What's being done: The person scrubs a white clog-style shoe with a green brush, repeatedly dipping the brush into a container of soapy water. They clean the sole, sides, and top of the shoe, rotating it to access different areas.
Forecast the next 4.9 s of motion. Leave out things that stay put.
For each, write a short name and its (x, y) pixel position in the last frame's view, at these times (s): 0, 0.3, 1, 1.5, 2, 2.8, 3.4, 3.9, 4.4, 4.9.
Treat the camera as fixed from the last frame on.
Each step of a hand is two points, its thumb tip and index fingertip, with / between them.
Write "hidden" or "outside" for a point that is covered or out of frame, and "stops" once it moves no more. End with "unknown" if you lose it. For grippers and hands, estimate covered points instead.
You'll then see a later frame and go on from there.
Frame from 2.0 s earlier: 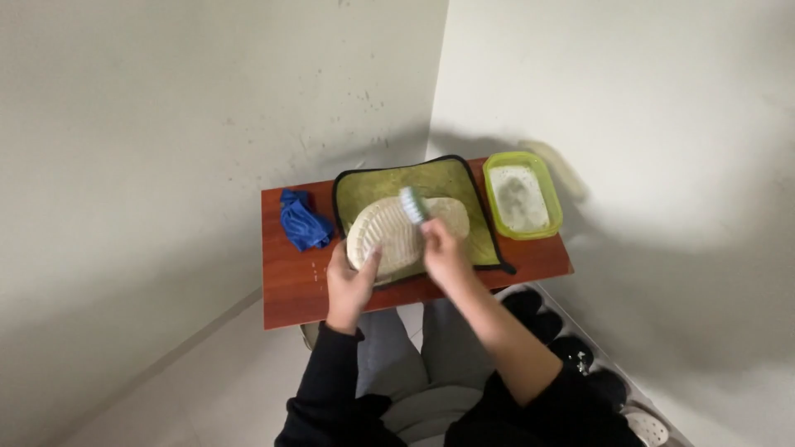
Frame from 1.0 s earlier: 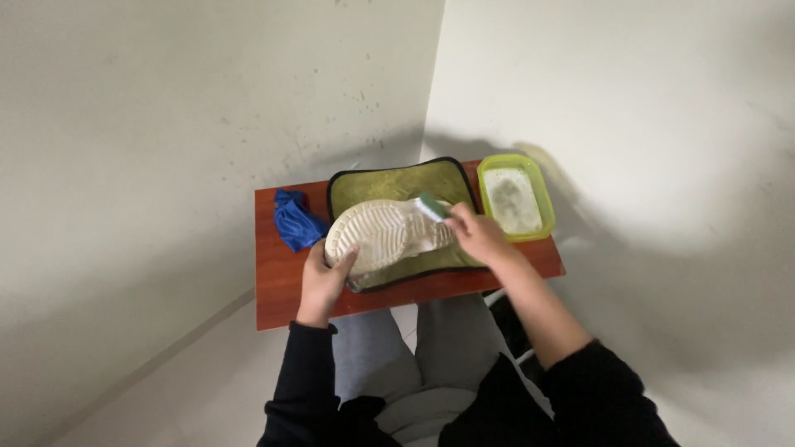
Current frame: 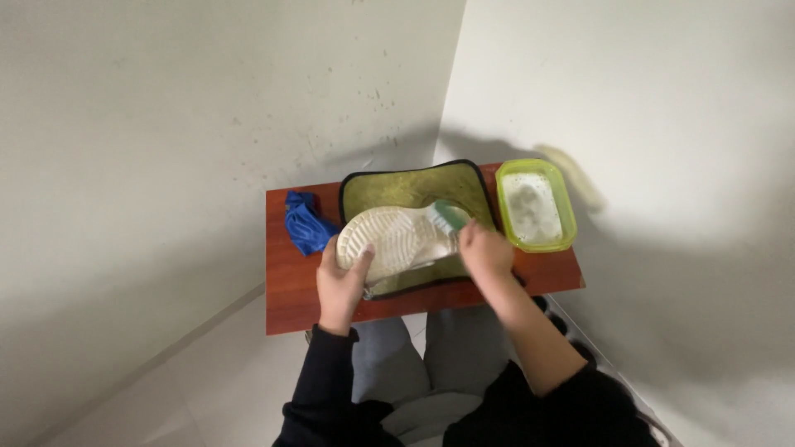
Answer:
green scrub brush: (451, 220) (455, 219) (473, 222) (455, 237) (464, 222) (460, 211) (470, 214) (452, 241) (471, 219) (433, 229)
left hand: (380, 247)/(346, 234) (372, 245)/(338, 237) (372, 240)/(340, 230) (366, 241)/(336, 231) (368, 242)/(338, 233) (373, 248)/(340, 233) stops
right hand: (466, 227)/(473, 248) (469, 224)/(472, 250) (491, 232)/(488, 257) (469, 246)/(468, 273) (480, 226)/(477, 255) (474, 215)/(472, 239) (485, 225)/(480, 249) (466, 251)/(462, 281) (486, 232)/(482, 254) (449, 237)/(444, 264)

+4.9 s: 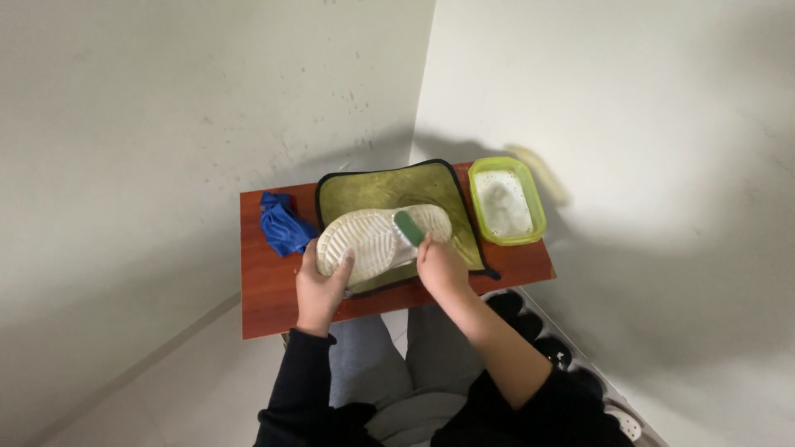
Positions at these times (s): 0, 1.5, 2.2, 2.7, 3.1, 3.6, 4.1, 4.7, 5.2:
green scrub brush: (411, 231) (450, 228) (443, 230) (416, 247) (411, 239) (442, 211) (413, 228) (415, 245) (444, 232)
right hand: (427, 238)/(424, 265) (464, 236)/(461, 261) (463, 238)/(453, 265) (429, 251)/(438, 287) (425, 251)/(428, 271) (451, 217)/(447, 246) (428, 229)/(427, 267) (433, 250)/(432, 274) (461, 241)/(457, 265)

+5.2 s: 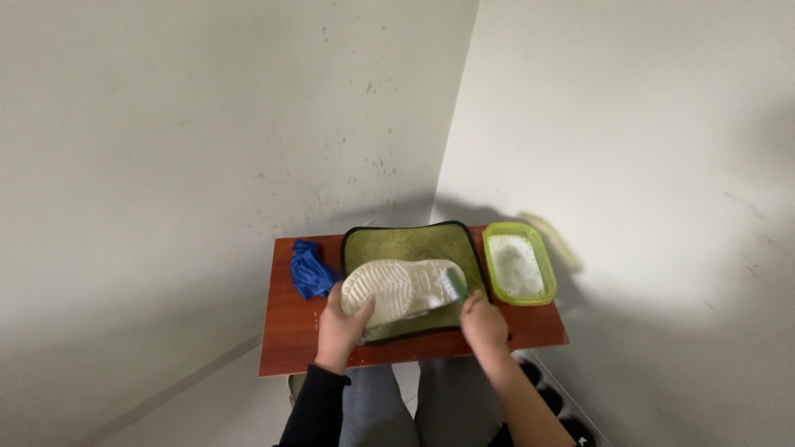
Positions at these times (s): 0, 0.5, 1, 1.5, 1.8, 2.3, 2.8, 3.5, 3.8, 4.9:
green scrub brush: (457, 287) (420, 304) (428, 294) (398, 318) (414, 302) (452, 273) (435, 288) (429, 295) (435, 296) (445, 279)
right hand: (473, 297)/(469, 321) (436, 311)/(428, 345) (446, 300)/(444, 333) (410, 322)/(413, 353) (430, 310)/(429, 342) (464, 276)/(463, 304) (449, 297)/(449, 317) (446, 304)/(446, 334) (451, 305)/(452, 327) (456, 289)/(460, 316)

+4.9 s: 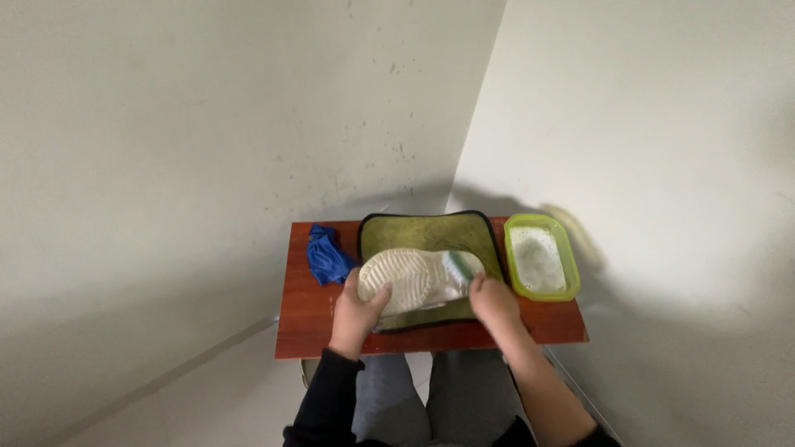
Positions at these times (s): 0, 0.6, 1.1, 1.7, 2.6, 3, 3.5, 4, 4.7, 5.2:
green scrub brush: (460, 269) (441, 276) (471, 260) (473, 270) (449, 282) (469, 273) (450, 287) (464, 287) (452, 272) (420, 300)
left hand: (389, 286)/(358, 272) (390, 288)/(359, 273) (393, 285)/(358, 267) (385, 287)/(353, 269) (387, 290)/(354, 272) (391, 288)/(358, 271) (390, 292)/(358, 276) (390, 293)/(358, 274) (409, 305)/(380, 266) (402, 316)/(393, 286)
right hand: (471, 280)/(474, 307) (455, 283)/(458, 308) (482, 264)/(481, 291) (492, 274)/(482, 308) (465, 290)/(461, 319) (483, 281)/(477, 310) (464, 297)/(466, 320) (475, 298)/(484, 306) (457, 296)/(464, 285) (432, 335)/(430, 334)

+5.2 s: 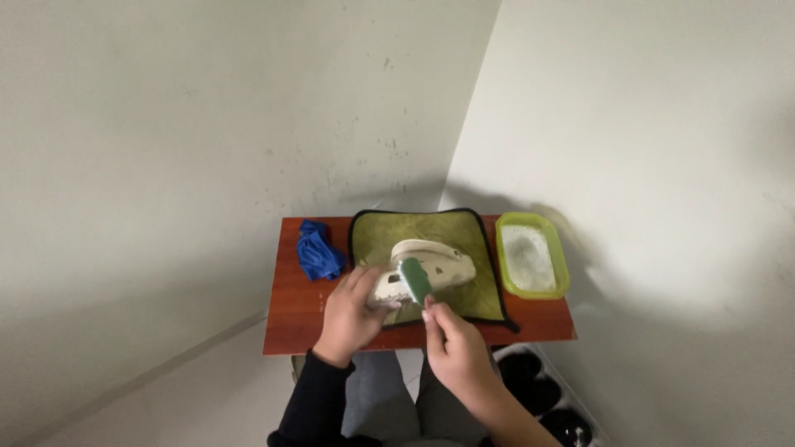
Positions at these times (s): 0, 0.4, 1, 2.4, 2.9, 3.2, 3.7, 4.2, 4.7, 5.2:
green scrub brush: (416, 284) (447, 275) (429, 288) (429, 271) (434, 278) (446, 275) (434, 284) stops
left hand: (398, 300)/(390, 270) (400, 308)/(391, 274) (394, 312)/(394, 277) (392, 304)/(380, 272) (389, 308)/(375, 274) (388, 311)/(376, 277) (385, 316)/(375, 280) (386, 314)/(379, 280) (385, 314)/(379, 277) (380, 313)/(379, 277)
right hand: (427, 319)/(425, 318) (454, 306)/(450, 310) (435, 320)/(433, 330) (437, 301)/(440, 303) (436, 311)/(435, 311) (447, 303)/(447, 305) (439, 312)/(444, 316) (442, 308)/(446, 313) (443, 307)/(448, 311) (444, 301)/(447, 313)

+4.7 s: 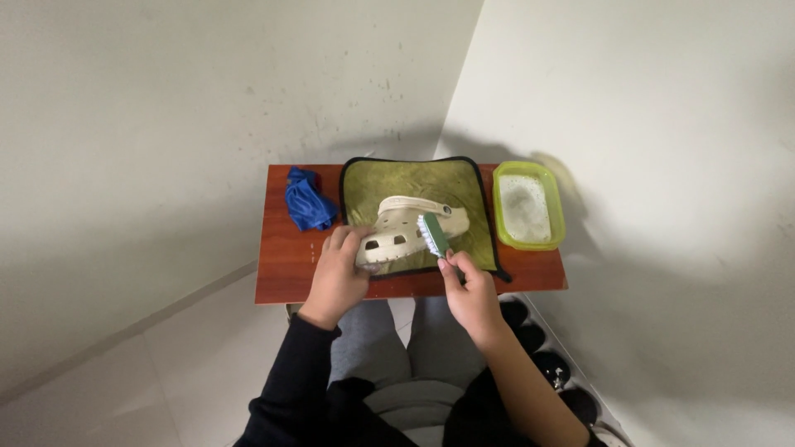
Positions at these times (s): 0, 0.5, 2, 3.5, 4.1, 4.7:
white clog shoe: (409, 231) (405, 232) (399, 234) (389, 230) stops
green scrub brush: (435, 237) (430, 234) (458, 218) (453, 216) (397, 227) (406, 207)
left hand: (379, 271)/(373, 233) (374, 269)/(372, 233) (386, 263)/(385, 233) (384, 258)/(380, 226) (387, 255)/(380, 229) (388, 262)/(385, 229)
right hand: (440, 264)/(445, 269) (440, 258)/(443, 270) (455, 244)/(458, 247) (455, 245)/(453, 242) (410, 254)/(408, 240) (425, 226)/(421, 227)

